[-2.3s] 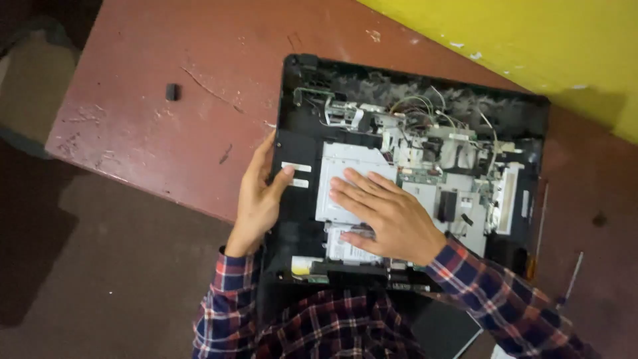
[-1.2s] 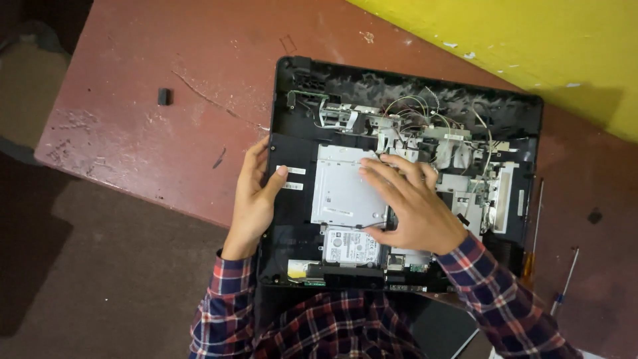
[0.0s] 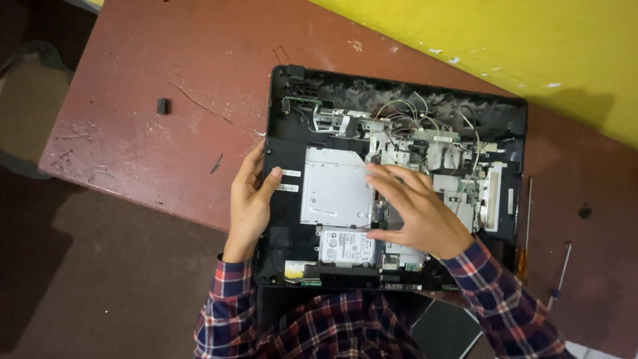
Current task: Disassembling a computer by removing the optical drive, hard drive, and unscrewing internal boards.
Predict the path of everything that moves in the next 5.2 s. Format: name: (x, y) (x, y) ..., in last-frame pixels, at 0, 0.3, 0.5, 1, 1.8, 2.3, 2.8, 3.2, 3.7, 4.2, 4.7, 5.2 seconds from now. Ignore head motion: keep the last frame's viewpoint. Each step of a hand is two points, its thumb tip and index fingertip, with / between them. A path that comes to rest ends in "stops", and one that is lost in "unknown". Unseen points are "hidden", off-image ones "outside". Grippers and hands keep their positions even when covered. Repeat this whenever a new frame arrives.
silver optical drive: (333, 187) (336, 187) (336, 187) (337, 187) (332, 184) (329, 186) (323, 187) (320, 188) (316, 187) (295, 178) (281, 181) (260, 177)
left hand: (277, 168)/(266, 139) (277, 168)/(263, 138) (280, 169)/(265, 140) (276, 169)/(264, 140) (260, 173)/(271, 155) (259, 176)/(264, 153) (259, 178)/(261, 152) (260, 183)/(256, 155) (257, 182)/(246, 152) (249, 179)/(242, 154) (239, 182)/(236, 154) (227, 179)/(214, 155)
right hand: (367, 239)/(366, 177) (384, 236)/(386, 210) (384, 248)/(389, 216) (357, 228)/(368, 202) (342, 241)/(357, 200) (335, 248)/(352, 202) (332, 254)/(350, 197) (332, 257)/(344, 202) (331, 259)/(341, 204) (331, 252)/(338, 208) (336, 243)/(337, 210) (336, 247)/(333, 209)

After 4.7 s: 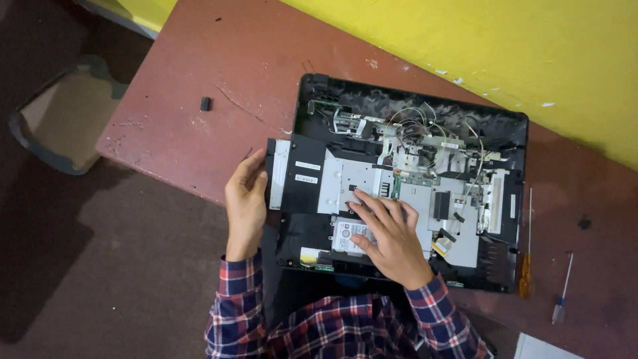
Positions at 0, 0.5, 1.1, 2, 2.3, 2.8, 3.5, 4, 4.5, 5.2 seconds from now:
silver optical drive: (299, 179) (284, 174) (231, 157) (209, 136) (205, 136) stops
left hand: (264, 175)/(263, 149) (255, 170)/(245, 148) (186, 178)/(163, 160) (189, 171)/(167, 156) (192, 170)/(162, 155) (293, 169)/(283, 140) (287, 173)/(273, 139) (297, 172)/(287, 140) stops
right hand: (349, 235)/(350, 206) (349, 237)/(347, 204) (346, 233)/(347, 197) (362, 221)/(361, 193) (440, 233)/(439, 208) (514, 286)/(525, 273) (535, 291)/(562, 285) (518, 276)/(531, 270) (516, 268)/(530, 266) (514, 275)/(527, 267)

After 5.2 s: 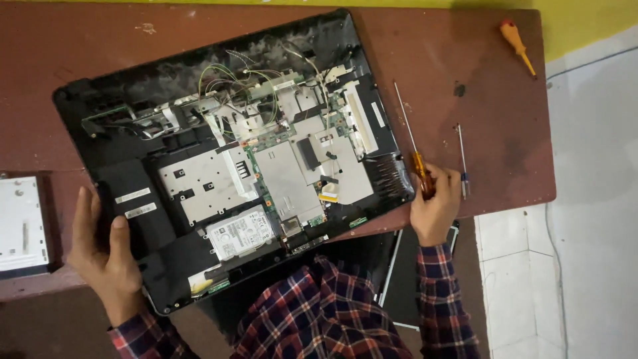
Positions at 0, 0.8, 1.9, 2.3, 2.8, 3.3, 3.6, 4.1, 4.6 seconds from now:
open black computer chassis: (244, 155) (239, 158) (168, 224) stops
long screwdriver with amber handle: (416, 153) (461, 119) (187, 233) (176, 241) (164, 248) (144, 279) (143, 287) (131, 291) hidden
left hand: (118, 216)/(81, 192) (217, 294)/(136, 278) (122, 290)/(106, 258) (126, 284)/(105, 253) (125, 285)/(100, 255) (128, 287)/(101, 259) (130, 287)/(104, 258) (97, 317)/(66, 292) (137, 337)/(103, 323)
right hand: (419, 178)/(425, 166) (509, 173)/(499, 145) (181, 239)/(180, 212) (165, 249)/(164, 219) (155, 261)/(144, 234) (153, 283)/(102, 287) (143, 302)/(114, 286) (147, 292)/(89, 301) (201, 255)/(165, 251)

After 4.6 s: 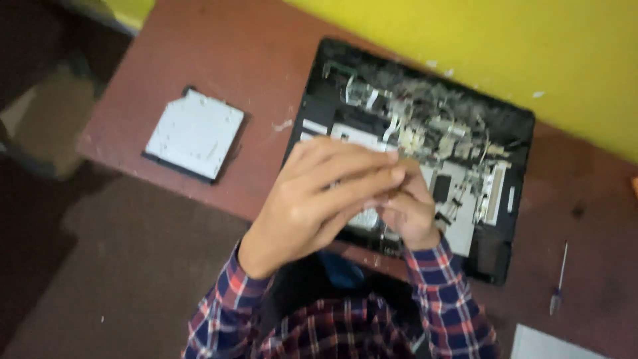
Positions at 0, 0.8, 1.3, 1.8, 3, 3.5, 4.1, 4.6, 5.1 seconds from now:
long screwdriver with amber handle: hidden hidden (349, 180) (354, 173) hidden hidden hidden (363, 183) (361, 182)
left hand: (380, 197)/(395, 169) (381, 189)/(365, 177) (362, 185)/(359, 160) (361, 192)/(357, 147) (370, 182)/(368, 173) (370, 184)/(386, 169) (377, 182)/(401, 157) (390, 195)/(384, 162) (370, 189)/(382, 172)
right hand: (383, 190)/(379, 167) (353, 188)/(365, 162) (351, 190)/(366, 159) (353, 198)/(386, 162) (356, 191)/(383, 153) (361, 188)/(385, 150) (368, 181)/(399, 141) (364, 189)/(395, 153) (355, 194)/(373, 144)

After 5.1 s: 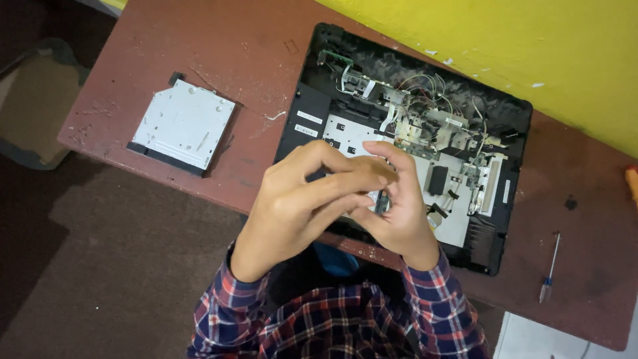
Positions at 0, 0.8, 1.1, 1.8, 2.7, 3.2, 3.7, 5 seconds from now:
left hand: (366, 197)/(379, 179) (368, 201)/(360, 179) (374, 207)/(359, 172) (383, 208)/(363, 178) (378, 211)/(375, 169) (387, 213)/(381, 184) (361, 202)/(375, 183) (389, 199)/(387, 151)
right hand: (351, 198)/(369, 147) (356, 200)/(362, 149) (354, 201)/(375, 153) (350, 192)/(365, 151) (360, 201)/(342, 175) (351, 188)/(347, 173) (344, 197)/(358, 163) (354, 186)/(362, 155)

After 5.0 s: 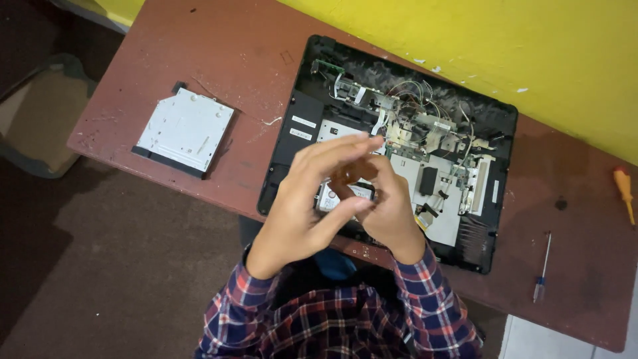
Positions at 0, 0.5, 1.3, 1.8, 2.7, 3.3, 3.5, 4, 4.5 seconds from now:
long screwdriver with amber handle: (342, 179) (340, 178) (359, 167) (360, 167) (369, 168) (452, 207) (471, 219) (571, 281) (614, 329)
tiny dark screw: hidden hidden (323, 183) (323, 183) (335, 183) (343, 208) (353, 213) (403, 217) (529, 241)
left hand: (367, 196)/(363, 152) (374, 187)/(353, 140) (316, 205)/(305, 194) (319, 210)/(305, 197) (318, 209)/(306, 196) (348, 217)/(341, 200) (362, 218)/(361, 208) (425, 221)/(431, 214) (554, 239)/(567, 241)
right hand: (339, 188)/(347, 159) (336, 178)/(340, 161) (354, 169)/(367, 155) (354, 169)/(368, 155) (363, 171)/(379, 154) (453, 204)/(484, 195) (478, 216)/(511, 209) (602, 304)/(615, 305) (623, 343)/(625, 356)

